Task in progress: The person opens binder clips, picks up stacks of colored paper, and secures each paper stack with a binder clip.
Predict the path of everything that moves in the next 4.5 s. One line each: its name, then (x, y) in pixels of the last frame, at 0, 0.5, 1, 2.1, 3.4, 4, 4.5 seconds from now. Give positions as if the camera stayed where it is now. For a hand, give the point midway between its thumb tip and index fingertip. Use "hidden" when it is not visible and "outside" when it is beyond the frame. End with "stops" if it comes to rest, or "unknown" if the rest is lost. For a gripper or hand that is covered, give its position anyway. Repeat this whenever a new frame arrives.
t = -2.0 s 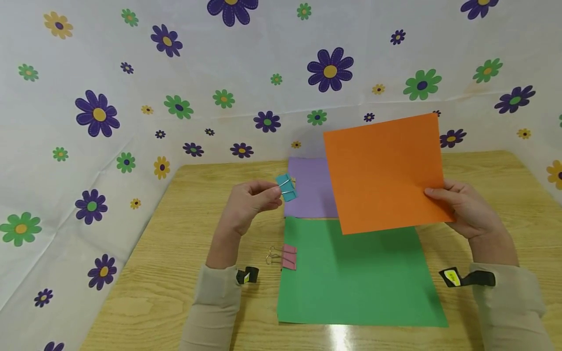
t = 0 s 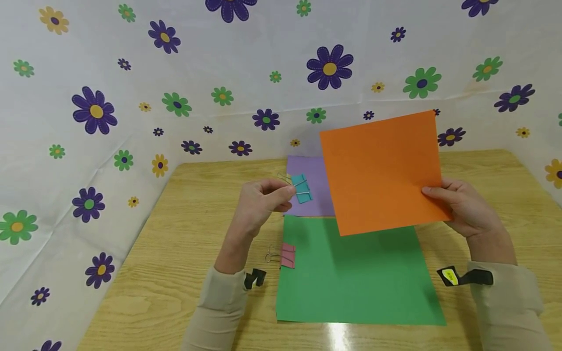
orange paper stack: (385, 173) (385, 173) (384, 173) (383, 173) (374, 173) (366, 177) (373, 173)
right hand: (402, 185) (402, 184) (401, 184) (400, 183) (393, 183) (386, 185) (393, 184)

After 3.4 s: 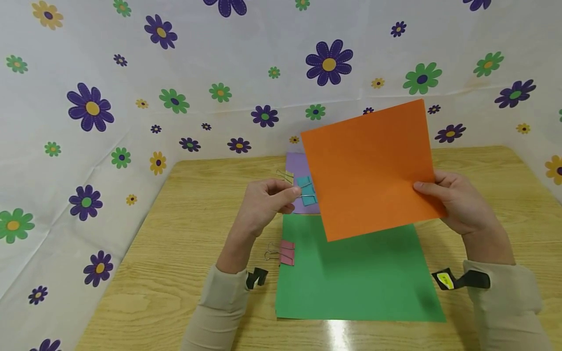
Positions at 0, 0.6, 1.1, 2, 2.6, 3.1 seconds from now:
blue binder clip: (306, 191) (309, 193) (308, 192) (308, 193) (316, 197) (356, 184)
orange paper stack: (374, 171) (366, 175) (373, 170) (360, 174) (367, 185) (414, 172)
left hand: (288, 190) (290, 192) (289, 191) (290, 192) (294, 196) (321, 188)
right hand: (393, 180) (385, 182) (393, 181) (379, 183) (388, 187) (431, 180)

